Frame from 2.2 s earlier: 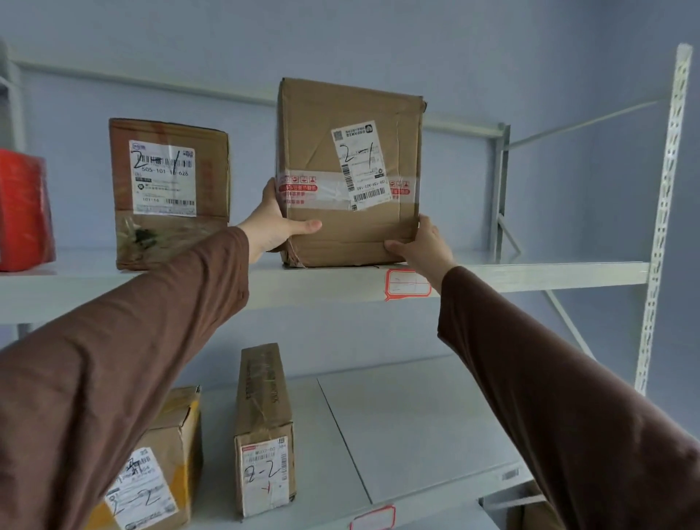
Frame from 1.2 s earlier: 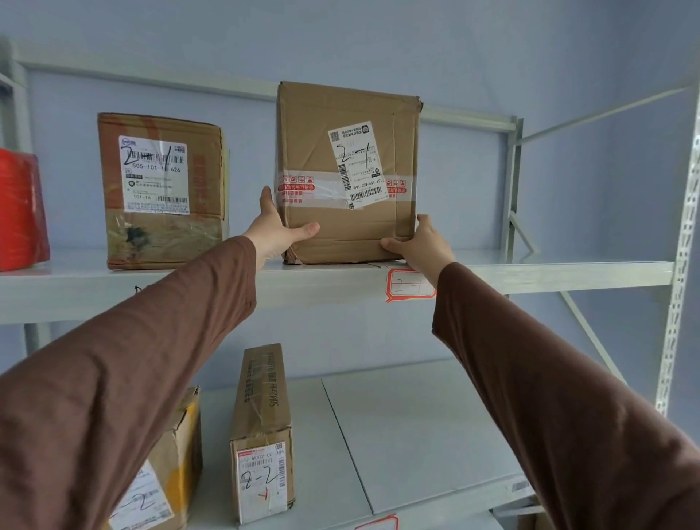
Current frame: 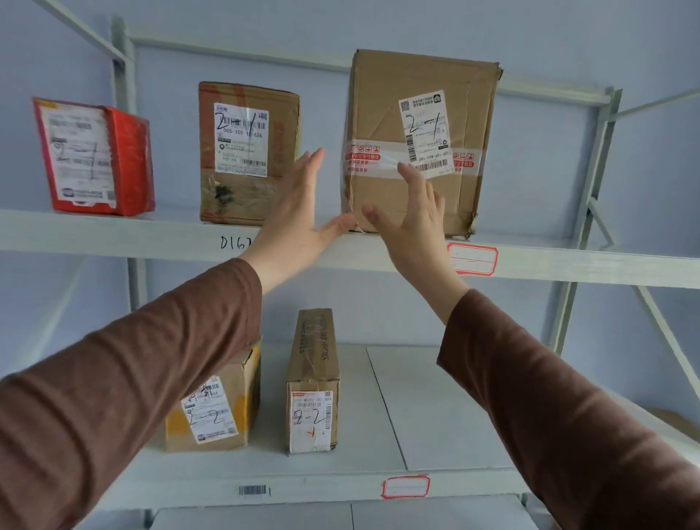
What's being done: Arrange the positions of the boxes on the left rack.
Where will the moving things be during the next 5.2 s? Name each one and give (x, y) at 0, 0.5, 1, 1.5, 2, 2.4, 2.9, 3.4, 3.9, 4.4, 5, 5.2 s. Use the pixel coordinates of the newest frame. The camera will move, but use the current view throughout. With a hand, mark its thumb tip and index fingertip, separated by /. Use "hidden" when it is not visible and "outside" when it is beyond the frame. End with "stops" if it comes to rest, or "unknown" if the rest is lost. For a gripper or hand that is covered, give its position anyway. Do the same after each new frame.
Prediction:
small red box with white label: (93, 158) (93, 158) (93, 158) (118, 158) (127, 164) (119, 164) stops
left hand: (353, 213)/(317, 147) (186, 209)/(134, 133) (40, 175)/outside (80, 184)/(65, 133) (81, 186)/(67, 138) (71, 156)/(19, 80) (203, 189)/(178, 124) (222, 200)/(206, 146) (220, 203)/(201, 144) (235, 187)/(202, 109) (365, 203)/(330, 148) (370, 204)/(331, 153)
right hand: (368, 203)/(402, 165) (200, 193)/(240, 151) (77, 172)/(145, 141) (109, 190)/(137, 168) (117, 195)/(144, 172) (110, 169)/(152, 123) (234, 179)/(267, 134) (269, 201)/(289, 185) (269, 202)/(294, 184) (279, 174)/(315, 148) (423, 204)/(472, 159) (433, 212)/(485, 171)

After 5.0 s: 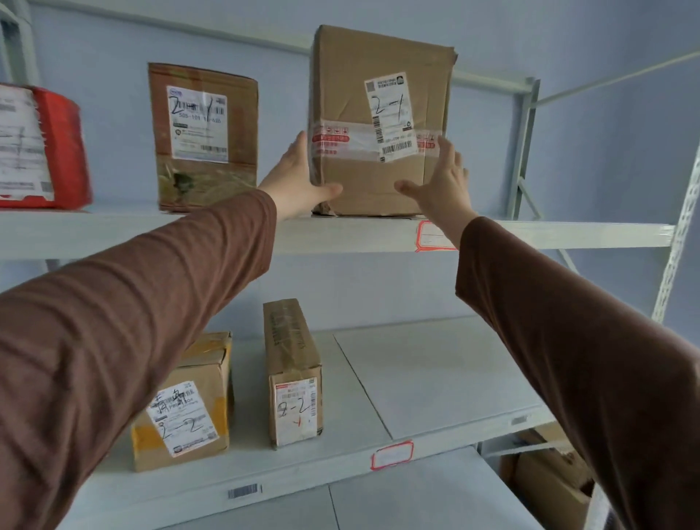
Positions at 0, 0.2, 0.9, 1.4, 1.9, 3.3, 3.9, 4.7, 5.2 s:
cardboard box with yellow tape: (186, 407) (186, 407) (186, 407) (186, 407) (186, 407) (186, 407) (186, 391) (199, 378) (194, 380)
left hand: (343, 185)/(301, 129) (345, 187)/(299, 135) (341, 201)/(304, 157) (358, 175)/(312, 107) (320, 335)/(296, 295) (291, 391)/(256, 367) (173, 442)/(131, 395) (178, 434)/(149, 384) (76, 469)/(40, 417)
right hand: (397, 184)/(439, 140) (404, 192)/(447, 152) (402, 199)/(433, 170) (410, 181)/(450, 140) (359, 330)/(370, 299) (309, 369)/(320, 347) (211, 420)/(242, 388) (216, 407)/(230, 397) (110, 446)/(131, 417)

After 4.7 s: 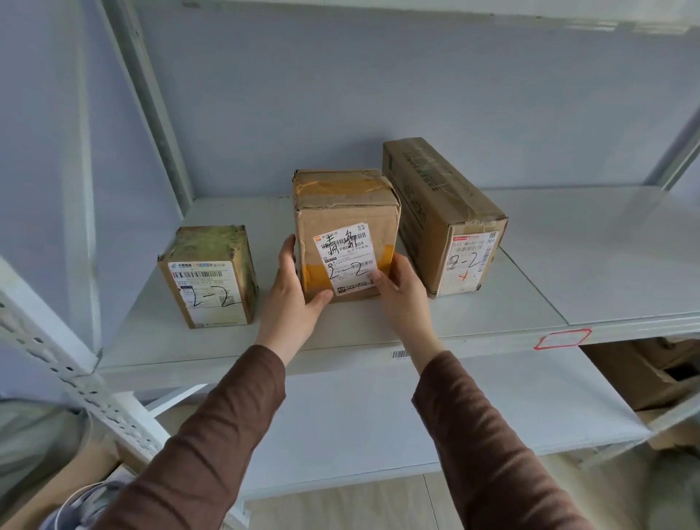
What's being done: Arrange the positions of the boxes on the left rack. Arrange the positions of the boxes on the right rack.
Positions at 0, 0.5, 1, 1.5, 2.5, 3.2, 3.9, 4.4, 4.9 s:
small greenish cardboard box: (209, 276) (209, 276) (209, 275) (202, 263) (167, 291) hidden hidden hidden hidden
left hand: (331, 292)/(295, 236) (256, 321)/(208, 265) (210, 306)/(167, 250) (208, 293)/(175, 243) (419, 416)/(405, 320) unknown
right hand: (369, 269)/(377, 259) (283, 302)/(296, 274) (227, 298)/(253, 261) (236, 284)/(245, 252) (432, 408)/(499, 379) unknown

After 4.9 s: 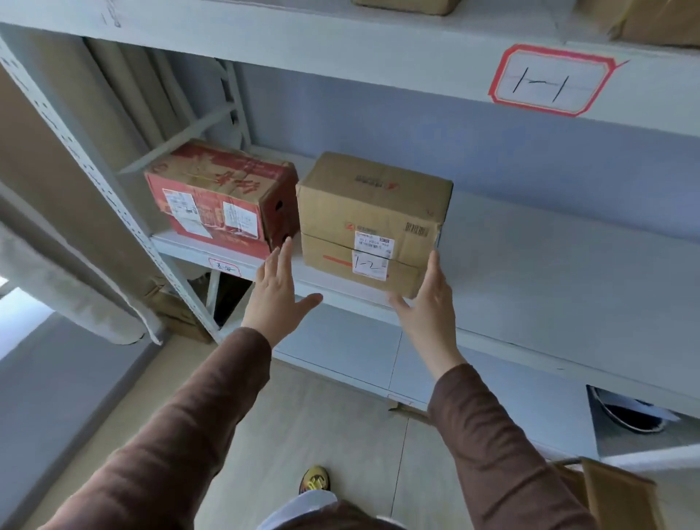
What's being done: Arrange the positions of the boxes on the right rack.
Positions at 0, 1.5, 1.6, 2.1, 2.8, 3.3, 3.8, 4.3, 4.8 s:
brown printed carton marked 1-2: (372, 224) (387, 201) (396, 208) stops
red and brown printed carton: (222, 200) (222, 200) (222, 200) (222, 200) (228, 197) (240, 183) (239, 175) (216, 167) (216, 167)
left hand: (320, 291)/(284, 238) (342, 223)/(321, 204) (338, 226)/(316, 207) (305, 240)/(283, 214) (186, 213)/(144, 181) (206, 197)/(183, 177) (211, 194)/(184, 171) (210, 196)/(174, 153) (296, 201)/(265, 127)
right hand: (388, 292)/(437, 251) (417, 246)/(445, 239) (415, 257)/(439, 254) (345, 252)/(357, 242) (243, 221)/(287, 194) (262, 207)/(292, 181) (261, 202)/(292, 177) (248, 210)/(278, 169) (302, 215)/(325, 152)

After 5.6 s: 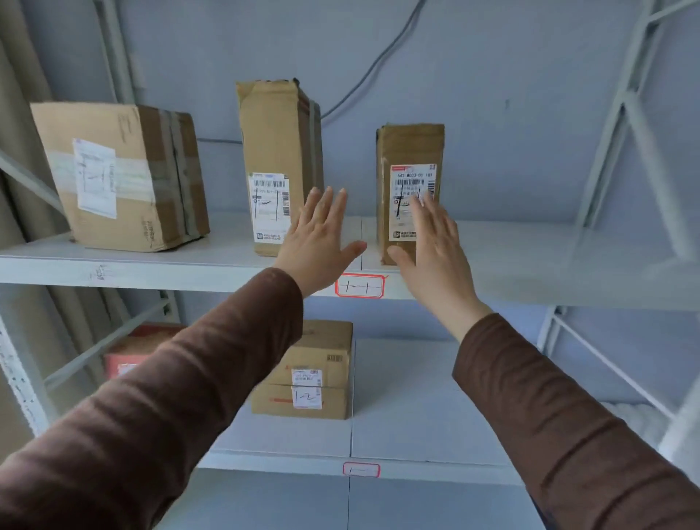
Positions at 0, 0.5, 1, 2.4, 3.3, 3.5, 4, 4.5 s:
short narrow cardboard box marked 1-1: (409, 191) (403, 197) (403, 195) (435, 197) stops
tall narrow cardboard box marked 1-1: (279, 166) (279, 166) (279, 166) (279, 166) (293, 166) stops
wide cardboard box with white-green tape: (122, 177) (122, 177) (122, 177) (122, 177) (122, 177) (122, 177) (122, 177) (140, 177)
left hand: (364, 237)/(340, 185) (401, 241)/(378, 195) (401, 236)/(384, 195) (275, 229)/(242, 191) (288, 231)/(264, 194) (264, 222)/(239, 182) (100, 209)/(44, 170) (118, 212)/(80, 182)
right hand: (393, 244)/(418, 193) (416, 232)/(434, 201) (418, 230)/(431, 206) (293, 223)/(320, 192) (300, 226)/(322, 195) (282, 204)/(305, 170) (140, 211)/(177, 173) (160, 210)/(179, 184)

